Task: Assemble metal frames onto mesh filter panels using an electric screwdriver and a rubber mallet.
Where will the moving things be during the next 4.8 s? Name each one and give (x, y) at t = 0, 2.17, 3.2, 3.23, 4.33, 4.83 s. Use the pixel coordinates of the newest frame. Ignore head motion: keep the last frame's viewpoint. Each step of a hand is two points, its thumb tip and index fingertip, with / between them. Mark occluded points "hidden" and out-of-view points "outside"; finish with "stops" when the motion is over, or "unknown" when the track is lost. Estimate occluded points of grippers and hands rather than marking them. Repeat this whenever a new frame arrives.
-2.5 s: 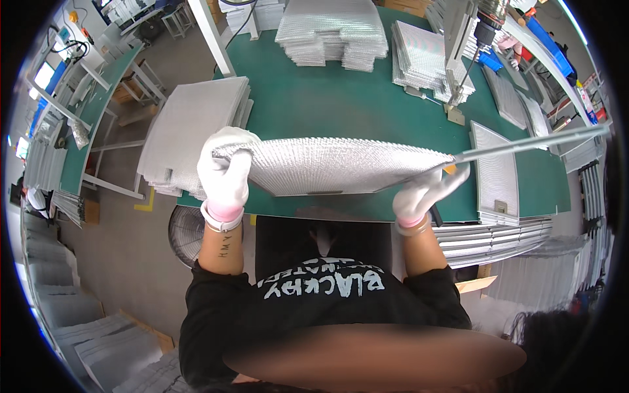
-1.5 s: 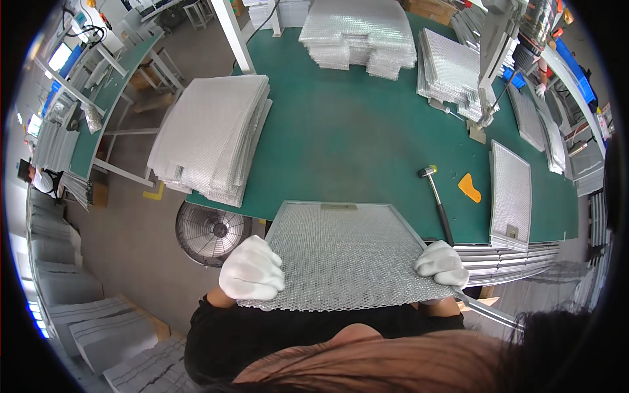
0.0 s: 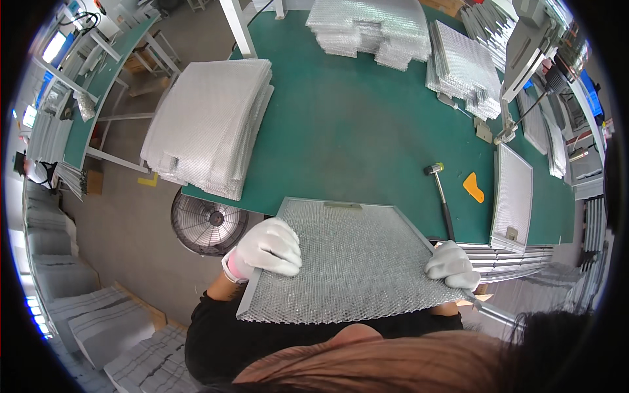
metal-framed mesh filter panel: (349, 260) (363, 193) (339, 203) (337, 202) (340, 193) (340, 196)
left hand: (288, 275)/(296, 270) (270, 157)/(266, 146) (292, 151)/(235, 123) (295, 149)/(237, 123) (266, 139)/(252, 119) (259, 144)/(243, 126)
right hand: (463, 292)/(451, 280) (460, 190)/(457, 175) (379, 180)/(335, 150) (379, 178)/(334, 147) (375, 164)/(330, 139) (314, 166)/(289, 134)

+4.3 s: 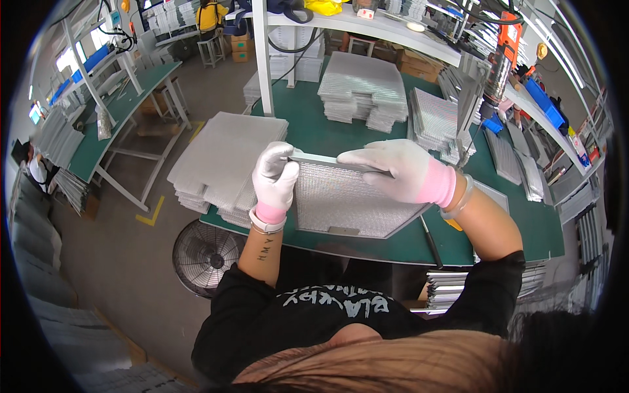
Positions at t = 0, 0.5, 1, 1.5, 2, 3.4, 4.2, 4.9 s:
metal-framed mesh filter panel: (349, 198) (349, 201) (359, 194) (347, 182) (354, 181) (355, 179) (351, 173) (349, 168)
black-handled rubber mallet: (429, 237) (429, 237) (429, 237) (434, 225) (463, 217) (431, 215) stops
orange electric screwdriver with gray feeder: (496, 74) (496, 74) (496, 74) (496, 74) (496, 74) (497, 99) (489, 117) (477, 124)
left hand: (297, 166)/(290, 150) (294, 167)/(285, 153) (282, 159)/(274, 144) (409, 202)/(421, 195) (414, 195)/(407, 183) (429, 200)/(414, 199) (425, 192)/(429, 186) (432, 195)/(431, 187)
right hand: (371, 176)/(345, 158) (334, 177)/(319, 156) (452, 174)/(455, 154) (434, 237)/(435, 234) (466, 240)/(470, 209) (509, 58)/(504, 57) (520, 78)/(506, 62) (491, 98)/(458, 69)

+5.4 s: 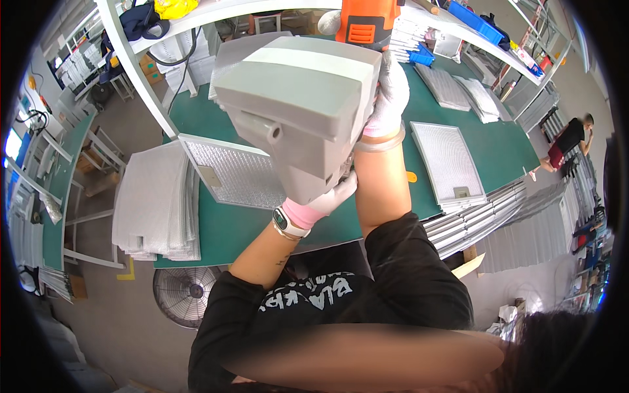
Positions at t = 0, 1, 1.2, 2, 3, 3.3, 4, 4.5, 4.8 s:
metal-framed mesh filter panel: (248, 174) (275, 241) (289, 248) (325, 273) (329, 272) (328, 271) (281, 222) stops
black-handled rubber mallet: (370, 189) (370, 189) (370, 189) (370, 189) (370, 189) (370, 189) (370, 189) (372, 178) (257, 183)
orange electric screwdriver with gray feeder: (369, 64) (387, 65) (396, 70) (355, 154) (335, 173) (328, 165) (454, 23) (346, 4) (346, 4)
left hand: (355, 169)/(345, 170) (274, 279)/(276, 264) (269, 222)/(259, 209) (313, 262)/(305, 254) (320, 264)/(318, 251) (316, 259)/(312, 246) (258, 186)/(252, 170) (254, 281)/(257, 272) (258, 277)/(263, 271)
right hand: (380, 51)/(331, 31) (432, 20)/(397, 20) (424, 32)/(392, 20) (375, 145)/(339, 90) (335, 205)/(300, 168) (329, 199)/(291, 152) (437, 31)/(462, 3) (387, 198)/(391, 187) (280, 198)/(266, 181)

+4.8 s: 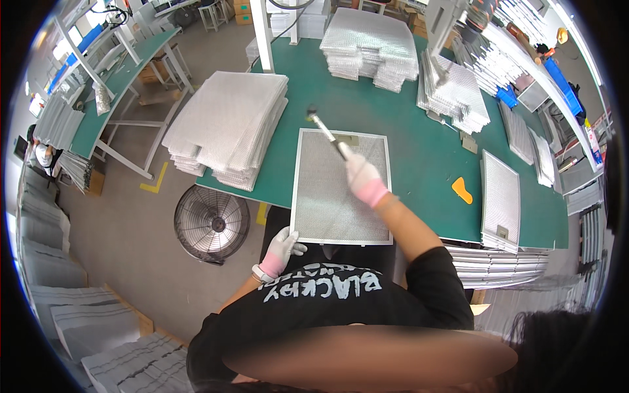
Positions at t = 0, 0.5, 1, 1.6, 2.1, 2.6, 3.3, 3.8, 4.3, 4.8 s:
metal-framed mesh filter panel: (341, 189) (334, 185) (446, 198) (499, 196) stops
black-handled rubber mallet: (335, 143) (399, 141) (420, 152) (443, 165) stops
fine notched mesh sheet: hidden hidden hidden (232, 113) (222, 98) (213, 77) (354, 164) (348, 158) (359, 153) (359, 153)
coarse notched mesh sheet: hidden hidden hidden hidden hidden (371, 35) (369, 32) (374, 21) (403, 40) (354, 148)
left hand: (295, 232)/(301, 229) (281, 226)/(286, 222) (241, 163)/(230, 141) (222, 157)/(194, 134) (205, 142)/(185, 124) (157, 139)/(163, 131) (347, 197)/(348, 167) (348, 193)/(337, 160) (335, 153)/(330, 135) (309, 185)/(296, 167)
right hand: (350, 166)/(344, 146) (406, 168)/(404, 149) (496, 232)/(498, 227) (503, 233)/(502, 233) (470, 185)/(479, 178) (397, 197)/(391, 189) (391, 47)/(403, 51) (406, 14)/(416, 1) (427, 58)/(428, 47) (390, 193)/(396, 176)

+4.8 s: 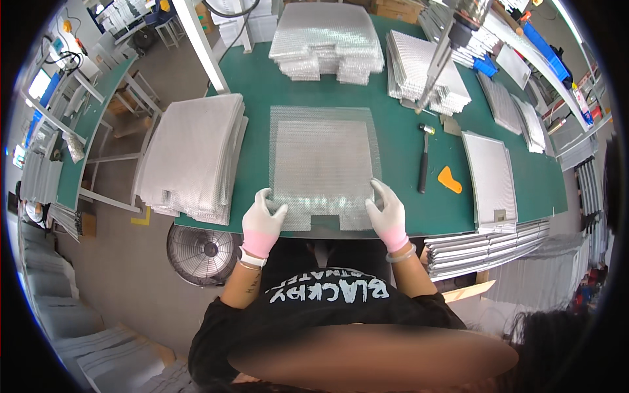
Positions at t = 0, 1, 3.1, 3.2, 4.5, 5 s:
coarse notched mesh sheet: (325, 34) (325, 34) (328, 142) (329, 141) (325, 173) (325, 187)
left hand: (285, 207)/(268, 190) (287, 209)/(270, 191) (295, 198)/(283, 176) (297, 201)/(282, 177) (301, 219)/(292, 191) (315, 266)/(318, 268)
right hand: (371, 201)/(374, 181) (363, 205)/(367, 188) (383, 192)/(406, 157) (379, 193)/(402, 158) (448, 144)/(444, 119) (425, 147)/(426, 141)

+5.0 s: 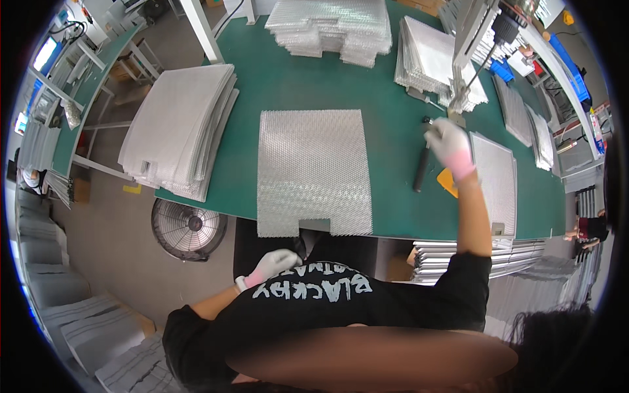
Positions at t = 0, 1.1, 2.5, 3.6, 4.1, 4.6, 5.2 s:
coarse notched mesh sheet: (314, 169) (314, 169) (323, 190) (325, 154) stops
small olive-gray latch: (432, 133) (311, 239) (347, 250) (328, 201) stops
long metal frame strip: hidden hidden hidden (386, 263) (413, 277) (323, 270) (375, 282)
left hand: (293, 254)/(296, 257) (303, 237)/(309, 246) (344, 239)/(356, 215) (346, 267)/(355, 259) (338, 262)/(347, 255) (184, 202)/(212, 203) (273, 243)/(283, 240)
right hand: (429, 143)/(432, 137) (318, 238)/(313, 240) (356, 238)/(350, 235) (369, 263)/(368, 256) (360, 271)/(362, 268) (422, 287)/(409, 278) (431, 159)/(421, 162)

